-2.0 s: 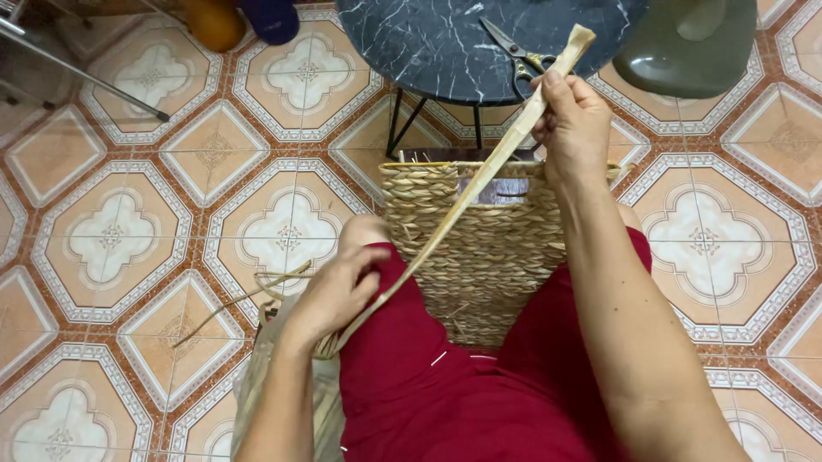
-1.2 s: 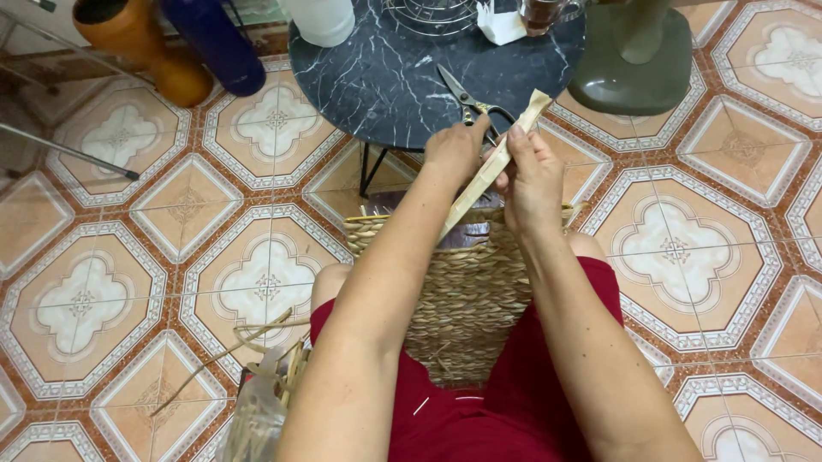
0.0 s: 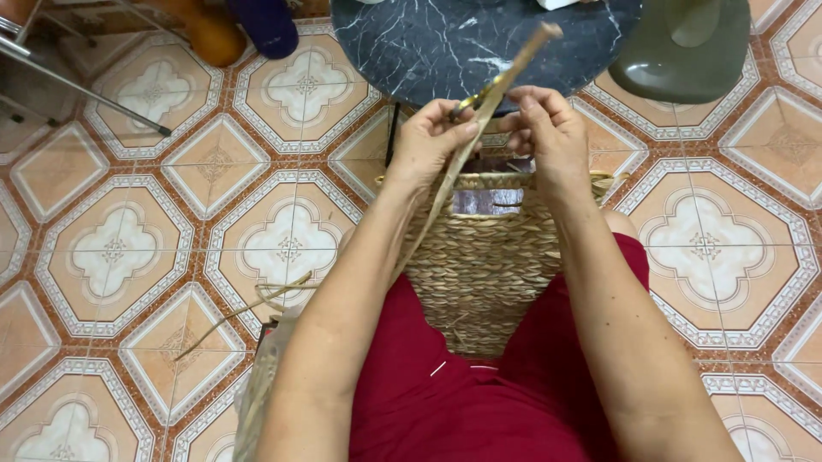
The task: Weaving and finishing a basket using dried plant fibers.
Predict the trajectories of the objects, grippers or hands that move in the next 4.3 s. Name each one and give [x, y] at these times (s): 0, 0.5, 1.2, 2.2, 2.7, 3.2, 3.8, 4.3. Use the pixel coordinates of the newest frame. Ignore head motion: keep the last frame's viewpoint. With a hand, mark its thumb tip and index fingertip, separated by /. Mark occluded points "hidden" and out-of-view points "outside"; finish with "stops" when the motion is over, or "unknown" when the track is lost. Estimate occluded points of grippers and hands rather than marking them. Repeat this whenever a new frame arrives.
scissors with black and gold handles: [480, 98] [492, 100] [516, 230] [486, 265] [502, 61] [482, 62] stops
flat dried fiber strip: [485, 113] [489, 158] [446, 93] [422, 92] [454, 118] [457, 126] [495, 158] [443, 210]
left hand: [478, 131]/[473, 120] [468, 165]/[469, 157] [448, 109]/[455, 99] [428, 112]/[433, 105] [431, 148]/[433, 150] [433, 160]/[434, 164] [466, 189]/[469, 188] [421, 213]/[416, 217]
right hand: [527, 99]/[512, 96] [511, 87]/[483, 117] [510, 264]/[520, 240] [497, 289]/[510, 285] [513, 91]/[536, 71] [510, 86]/[506, 64] [493, 145]/[489, 147] [474, 188]/[475, 164]

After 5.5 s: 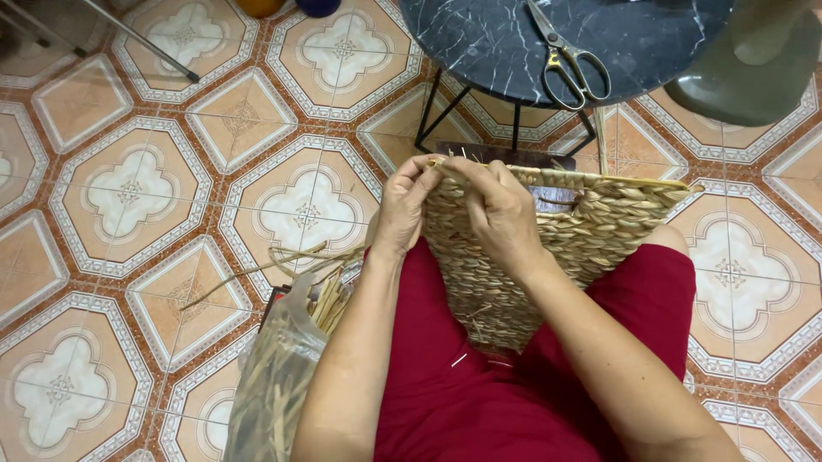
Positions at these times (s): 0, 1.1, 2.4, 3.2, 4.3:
flat dried fiber strip: [439, 163] [446, 177] [448, 187] [454, 68] [439, 122]
left hand: [435, 169]/[441, 160] [436, 151]/[441, 159] [405, 177]/[414, 161] [428, 174]/[432, 156] [448, 176]/[446, 168]
right hand: [473, 185]/[452, 161] [456, 191]/[464, 169] [465, 204]/[470, 185] [450, 86]/[454, 54] [444, 130]/[441, 130]

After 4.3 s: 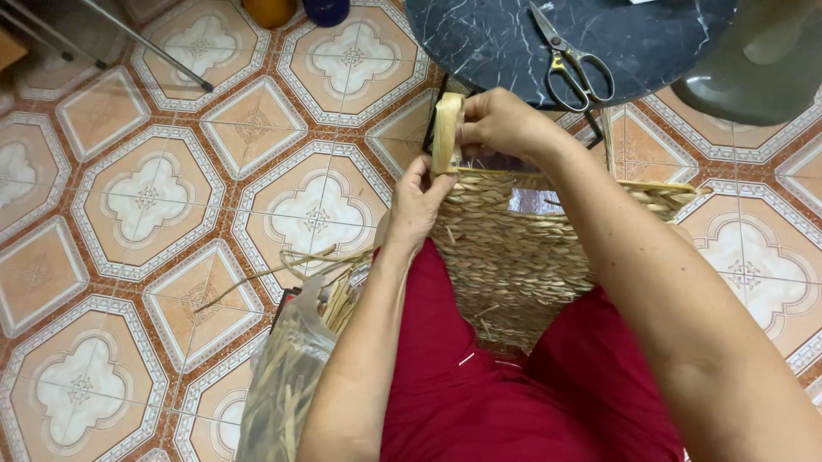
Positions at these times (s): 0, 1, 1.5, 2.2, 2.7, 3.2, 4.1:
flat dried fiber strip: [446, 126] [450, 136] [455, 136] [461, 145] [459, 145] [456, 143] [486, 199]
left hand: [456, 178]/[453, 171] [450, 178]/[442, 163] [444, 164]/[447, 172] [441, 156]/[448, 173] [442, 155]/[446, 173] [443, 153]/[450, 168] [453, 170]/[458, 170]
right hand: [451, 133]/[448, 133] [456, 160]/[450, 157] [459, 161]/[458, 169] [454, 186]/[460, 175] [459, 185]/[472, 184] [449, 188]/[449, 180] [546, 229]/[548, 227]

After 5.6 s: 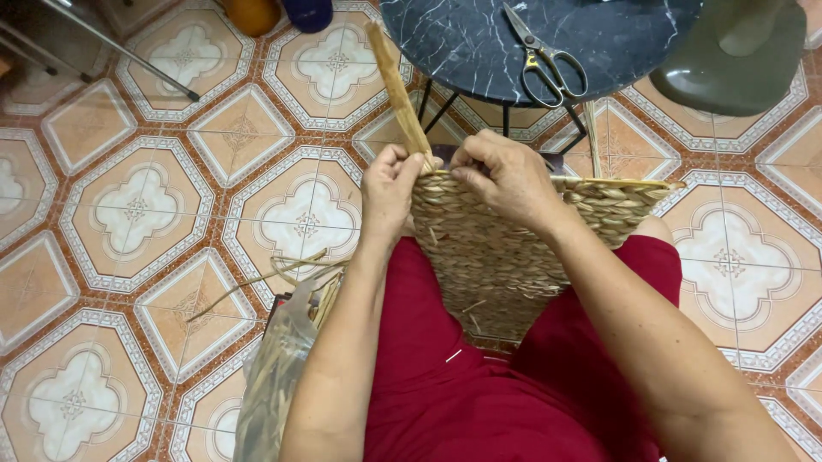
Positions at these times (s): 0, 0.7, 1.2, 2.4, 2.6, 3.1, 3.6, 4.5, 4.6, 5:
flat dried fiber strip: [401, 100] [439, 139] [440, 132] [435, 144] [436, 141] [444, 137] [453, 191] [482, 207] [488, 202] [459, 123]
left hand: [418, 154]/[422, 152] [433, 169]/[437, 148] [442, 177]/[442, 169] [437, 191]/[433, 168] [427, 166]/[435, 170] [435, 156]/[433, 169] [438, 155]/[446, 166] [433, 180]/[449, 164] [427, 186]/[449, 169] [446, 172]/[449, 177]
right hand: [454, 173]/[462, 168] [462, 119]/[467, 115] [453, 120]/[445, 124] [442, 161]/[442, 172] [441, 163]/[434, 164] [449, 182]/[453, 173] [477, 210]/[461, 174] [502, 228]/[486, 215] [510, 210]/[493, 197] [464, 100]/[472, 55]

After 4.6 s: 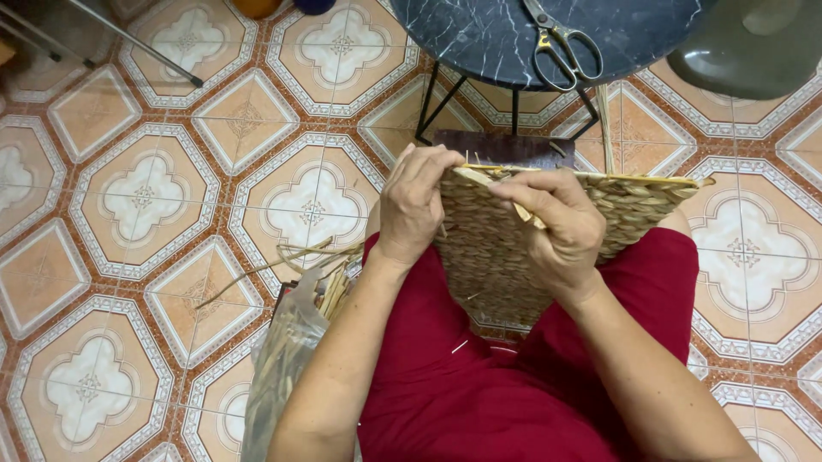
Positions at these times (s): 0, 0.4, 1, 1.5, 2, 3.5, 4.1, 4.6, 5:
flat dried fiber strip: [493, 189] [464, 107] [442, 120] [459, 123] [454, 131] [453, 138] stops
left hand: [430, 172]/[453, 155] [450, 158]/[454, 163] [437, 157]/[441, 165] [465, 167]/[463, 159] [465, 172]/[448, 154] [442, 146]/[448, 163] stops
right hand: [516, 198]/[498, 183] [469, 82]/[478, 33] [448, 99]/[437, 82] [471, 133]/[466, 132] [461, 143]/[464, 142] [468, 141]/[478, 141] [472, 160]/[473, 146] [478, 167]/[482, 140] [466, 163]/[471, 157]

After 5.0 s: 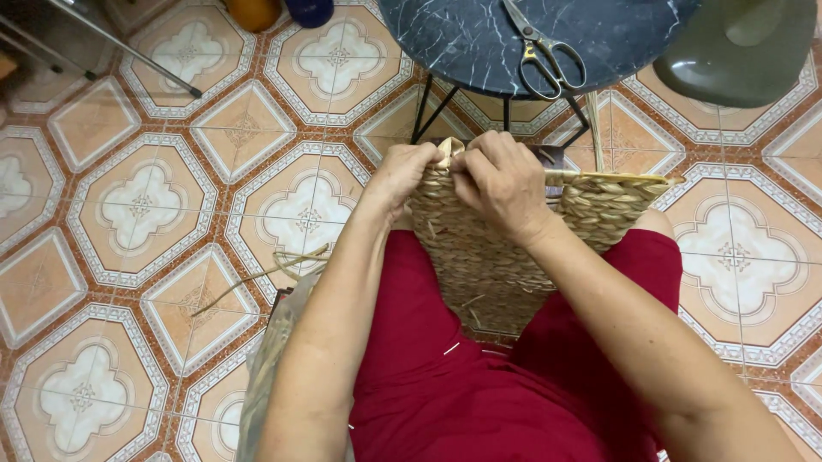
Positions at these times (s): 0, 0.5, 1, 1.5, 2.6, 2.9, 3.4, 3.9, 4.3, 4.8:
flat dried fiber strip: [448, 151] [450, 153] [460, 176] [473, 171] [454, 119] [461, 129] [456, 143] [457, 142] [452, 143] [451, 149]
left hand: [438, 153]/[444, 168] [444, 152]/[450, 164] [446, 146]/[452, 163] [454, 181]/[451, 153] [450, 156]/[444, 163] [456, 145]/[447, 162] [447, 153]/[447, 162] [457, 173]/[451, 167] [454, 171]/[432, 154] [454, 175]/[439, 155]
right hand: [458, 171]/[462, 165] [463, 181]/[466, 166] [474, 208]/[468, 161] [492, 183]/[489, 171] [462, 123]/[463, 113] [470, 159]/[479, 153] [462, 135]/[456, 122] [463, 146]/[458, 138] [454, 147]/[451, 143] [459, 158]/[454, 167]

